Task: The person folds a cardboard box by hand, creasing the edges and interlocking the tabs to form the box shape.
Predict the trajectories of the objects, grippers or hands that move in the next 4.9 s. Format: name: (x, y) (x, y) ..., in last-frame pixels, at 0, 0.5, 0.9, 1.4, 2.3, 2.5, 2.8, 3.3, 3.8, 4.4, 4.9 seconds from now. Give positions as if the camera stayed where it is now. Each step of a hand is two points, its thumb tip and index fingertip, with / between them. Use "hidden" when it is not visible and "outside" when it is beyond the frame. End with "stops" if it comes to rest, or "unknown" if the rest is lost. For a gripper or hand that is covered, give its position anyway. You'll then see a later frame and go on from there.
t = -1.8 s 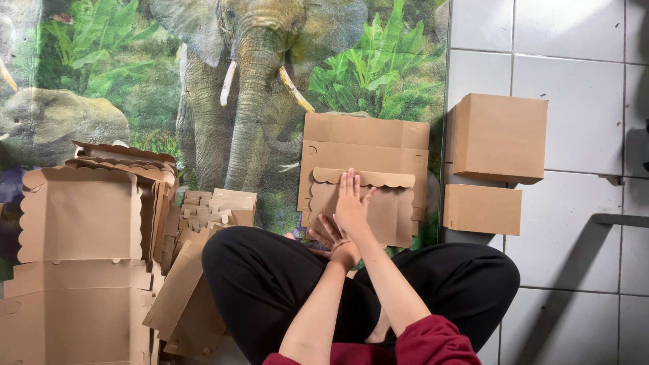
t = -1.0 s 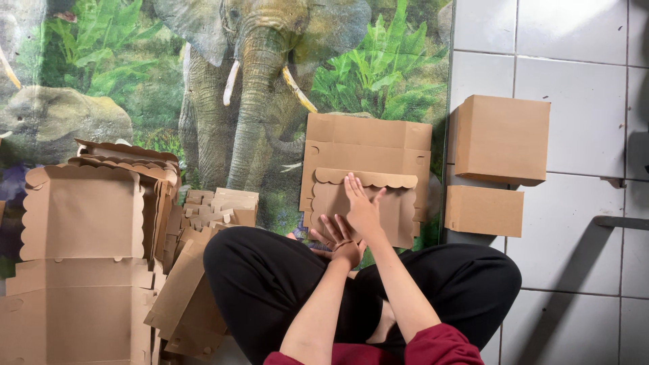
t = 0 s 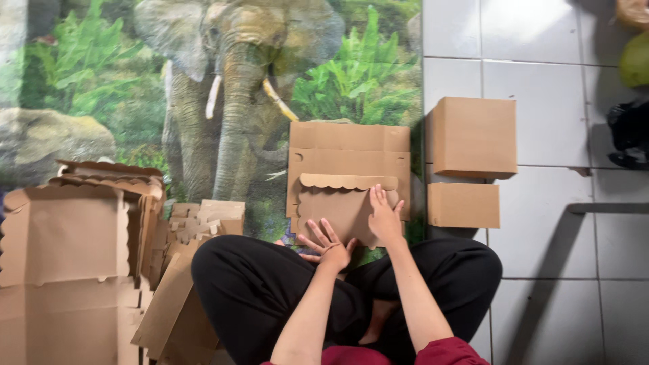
flat brown cardboard box blank with scalloped lid: (349, 182) (349, 181) (350, 183) (419, 136) (352, 149) (354, 150) (356, 151) (352, 148) stops
left hand: (355, 239)/(323, 221) (351, 249)/(322, 221) (316, 231)/(296, 217) (273, 222)/(275, 211) (301, 222)/(292, 219) (306, 225)/(299, 221) (317, 233)/(312, 224) (341, 253)/(351, 225) (346, 263)/(365, 229) (348, 259)/(362, 226) (351, 259)/(363, 225)
right hand: (376, 217)/(373, 189) (382, 230)/(394, 208) (372, 230)/(391, 217) (485, 195)/(490, 169) (400, 215)/(412, 202) (395, 219)/(410, 207) (381, 221)/(386, 213) (370, 249)/(368, 219) (373, 256)/(370, 229) (374, 246)/(373, 213) (374, 255)/(373, 224)

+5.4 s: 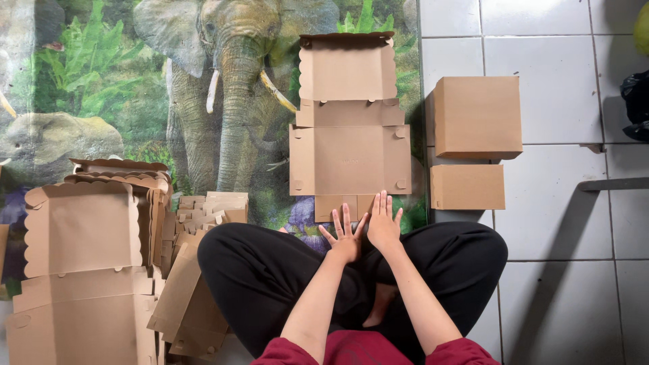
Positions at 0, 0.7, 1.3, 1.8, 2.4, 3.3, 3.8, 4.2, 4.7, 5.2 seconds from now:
left hand: (354, 245)/(366, 213) (352, 248)/(366, 213) (354, 248)/(366, 213) (368, 238)/(368, 215) (342, 247)/(333, 227) (318, 245)/(322, 223) (315, 240)/(316, 216) (314, 238)/(315, 216) (315, 241)/(316, 222) (316, 239)/(315, 224)
right hand: (379, 229)/(379, 197) (380, 240)/(376, 214) (372, 216)/(379, 190) (369, 248)/(367, 238) (339, 231)/(322, 207) (326, 228)/(315, 207) (323, 240)/(316, 220) (323, 240)/(314, 218) (328, 232)/(316, 213) (325, 243)/(316, 221)

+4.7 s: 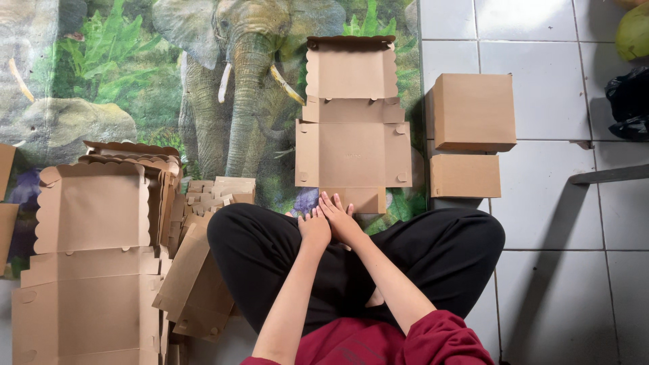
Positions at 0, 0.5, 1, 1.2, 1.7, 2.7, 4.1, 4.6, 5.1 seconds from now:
left hand: (318, 222)/(318, 205) (318, 221)/(318, 208) (318, 220)/(319, 208) (320, 222)/(319, 209) (322, 223)/(321, 212) (322, 213)/(321, 205) (325, 224)/(323, 218) stops
right hand: (329, 219)/(318, 199) (327, 227)/(318, 205) (325, 222)/(317, 203) (318, 211)/(316, 193) (323, 220)/(318, 202) (321, 216)/(318, 195) (385, 218)/(370, 207) (380, 226)/(374, 202) (378, 219)/(378, 189)

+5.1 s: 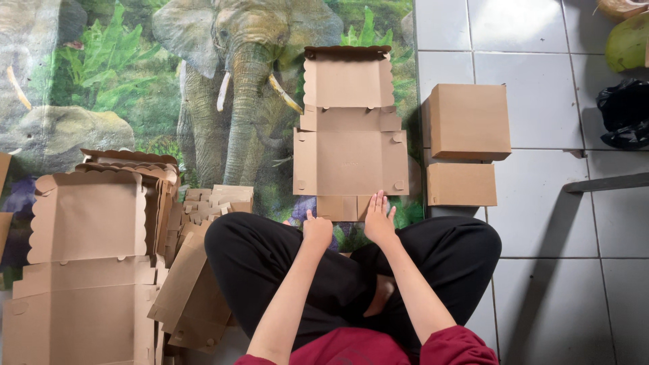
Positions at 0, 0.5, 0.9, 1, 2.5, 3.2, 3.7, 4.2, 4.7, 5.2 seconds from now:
left hand: (324, 230)/(323, 228) (325, 230)/(323, 228) (322, 219)/(324, 214) (325, 222)/(324, 200) (324, 227)/(324, 212) (324, 227)/(325, 211) (328, 226)/(330, 209) (356, 243)/(362, 208) (367, 229)/(363, 204) (366, 237)/(359, 205)
right hand: (375, 227)/(375, 197) (374, 240)/(374, 212) (372, 226)/(373, 201) (370, 226)/(371, 204) (385, 199)/(395, 187) (364, 202)/(371, 184) (363, 212)/(364, 189) (367, 219)/(364, 196) (368, 218)/(366, 192) (367, 203)/(367, 168)

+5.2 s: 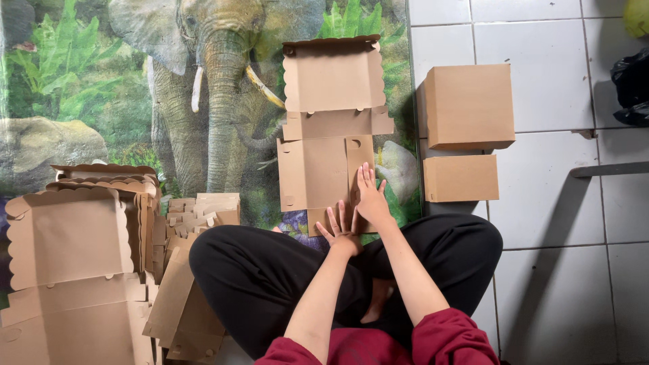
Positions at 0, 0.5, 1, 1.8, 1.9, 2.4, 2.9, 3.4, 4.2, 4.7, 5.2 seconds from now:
left hand: (363, 243)/(354, 209) (356, 247)/(354, 207) (352, 246)/(354, 206) (358, 244)/(355, 208) (358, 243)/(354, 208) (356, 244)/(355, 207) (356, 244)/(355, 207) (356, 249)/(355, 208) (350, 247)/(354, 206) stops
right hand: (362, 206)/(361, 168) (373, 179)/(363, 144) (371, 172)/(363, 138) (361, 210)/(367, 176) (365, 214)/(367, 183) (377, 232)/(371, 205) (377, 224)/(371, 195) (377, 197)/(369, 174) (375, 174)/(367, 151) (373, 174)/(366, 151) (372, 172)/(365, 146)

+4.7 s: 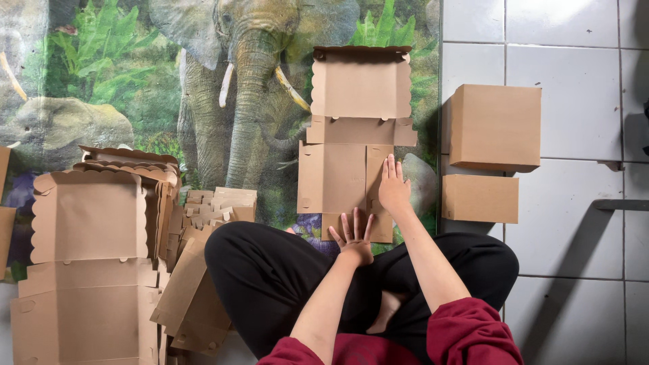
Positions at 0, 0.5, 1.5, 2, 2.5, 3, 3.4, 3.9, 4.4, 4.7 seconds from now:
left hand: (361, 255)/(370, 215) (361, 257)/(370, 216) (362, 257)/(370, 215) (363, 255)/(371, 215) (373, 252)/(371, 216) (374, 250)/(372, 215) (377, 248)/(372, 216) (376, 246)/(372, 215) (365, 256)/(371, 216) (363, 256)/(371, 216)
right hand: (391, 185)/(386, 162) (390, 183)/(386, 157) (388, 181)/(387, 151) (387, 192)/(384, 161) (375, 216)/(383, 189) (384, 232)/(382, 209) (386, 239)/(382, 214) (385, 241)/(382, 207) (379, 209)/(380, 172) (383, 177)/(383, 144)

